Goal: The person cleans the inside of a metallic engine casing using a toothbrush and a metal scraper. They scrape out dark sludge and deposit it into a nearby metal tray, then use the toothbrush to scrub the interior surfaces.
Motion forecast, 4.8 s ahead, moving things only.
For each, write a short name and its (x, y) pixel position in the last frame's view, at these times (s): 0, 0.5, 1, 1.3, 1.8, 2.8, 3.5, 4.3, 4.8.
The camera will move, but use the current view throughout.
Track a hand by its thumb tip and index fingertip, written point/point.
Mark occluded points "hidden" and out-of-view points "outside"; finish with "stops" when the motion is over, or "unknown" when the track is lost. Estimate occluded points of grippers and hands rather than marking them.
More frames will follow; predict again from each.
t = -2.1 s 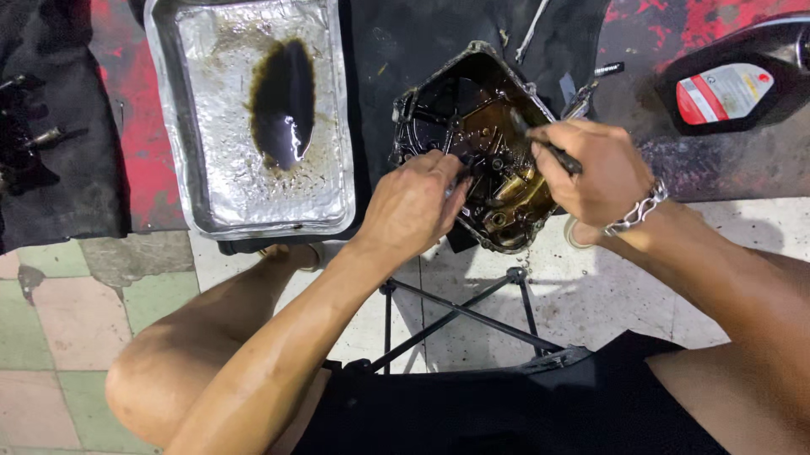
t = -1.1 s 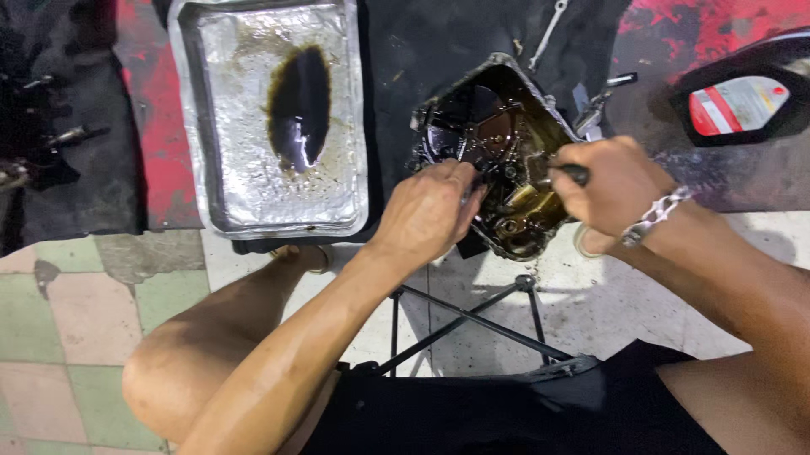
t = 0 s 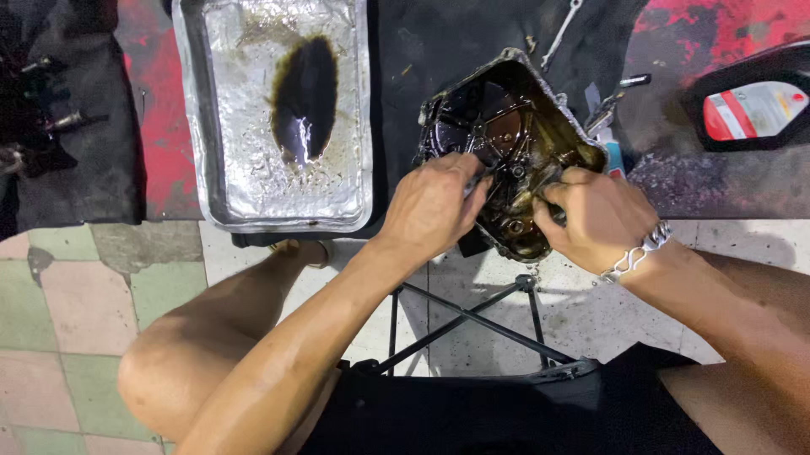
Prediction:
oily metal engine casing: (510, 152) (511, 147) (509, 154) (510, 155) (507, 151) (518, 150) (516, 150) (517, 138) (521, 136)
paintbrush with dark handle: (547, 200) (512, 222) (553, 186) (552, 187) (554, 152) (568, 176) (758, 65) (630, 78) (630, 78)
gray toothbrush: (473, 182) (472, 183) (470, 186) (471, 184) (472, 184) (488, 178) (475, 178) (484, 168) (554, 141)
left hand: (483, 185)/(472, 179) (484, 181)/(473, 175) (483, 184)/(472, 178) (484, 183)/(473, 178) (487, 183)/(476, 175) (495, 183)/(478, 181) (486, 182)/(474, 173) (492, 171)/(473, 151) (438, 118)/(404, 102)
right hand: (539, 210)/(552, 200) (502, 225)/(511, 218) (542, 193)/(552, 185) (548, 195)/(562, 196) (549, 167)/(558, 160) (565, 183)/(565, 166) (749, 52)/(728, 57) (581, 162)/(575, 114) (539, 152)/(540, 131)

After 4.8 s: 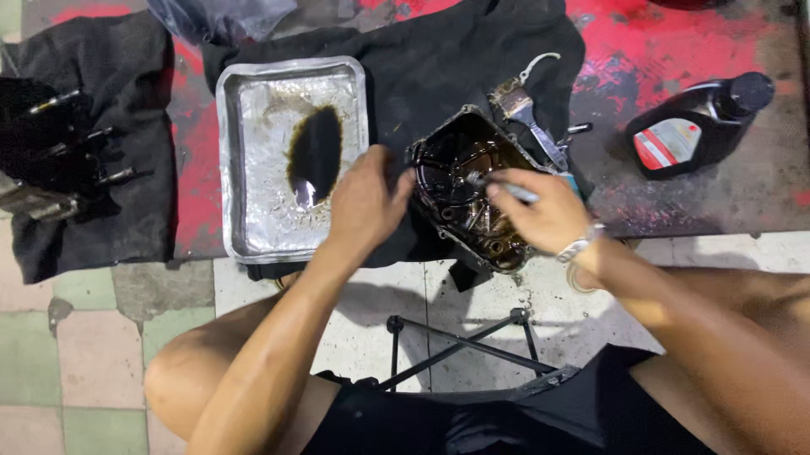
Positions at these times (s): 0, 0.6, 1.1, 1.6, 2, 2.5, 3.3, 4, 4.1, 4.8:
oily metal engine casing: (478, 185) (476, 184) (447, 162) (433, 150) (459, 157) (469, 164) (468, 180) (473, 181) (477, 177) (484, 179)
gray toothbrush: (504, 187) (519, 182) (522, 172) (517, 166) (508, 183) (512, 162) (490, 209) (481, 227) (474, 240) (473, 218)
left hand: (413, 172)/(388, 164) (484, 257)/(472, 246) (394, 191)/(385, 186) (369, 147)/(349, 141) (406, 133)/(399, 104) (439, 138)/(436, 105) (442, 214)/(438, 148) (444, 209)/(407, 133) stops
right hand: (493, 195)/(494, 181) (507, 188)/(508, 168) (517, 180)/(510, 162) (523, 186)/(514, 162) (522, 213)/(506, 190) (527, 186)/(518, 159) (493, 224)/(495, 212) (486, 259)/(488, 239) (482, 282)/(484, 260) (477, 243)/(475, 224)

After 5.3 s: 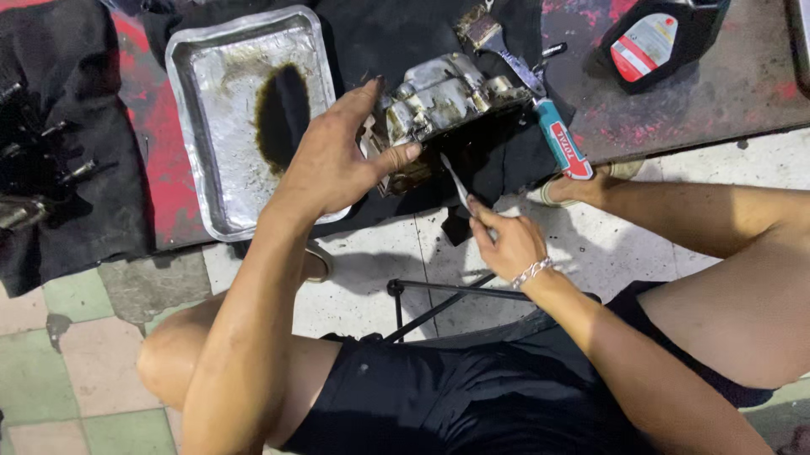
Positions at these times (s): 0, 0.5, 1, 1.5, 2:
oily metal engine casing: (449, 119) (449, 120) (450, 118) (455, 115) (464, 109)
gray toothbrush: (462, 191) (469, 165) (490, 176) (499, 171) (495, 144)
left hand: (418, 153)/(371, 76) (418, 152)/(374, 78) (420, 150)/(373, 77) (443, 138)/(380, 66) (457, 134)/(392, 59)
right hand: (476, 227)/(470, 205) (483, 200)/(475, 175) (517, 212)/(500, 177) (523, 207)/(510, 179) (514, 180)/(505, 156)

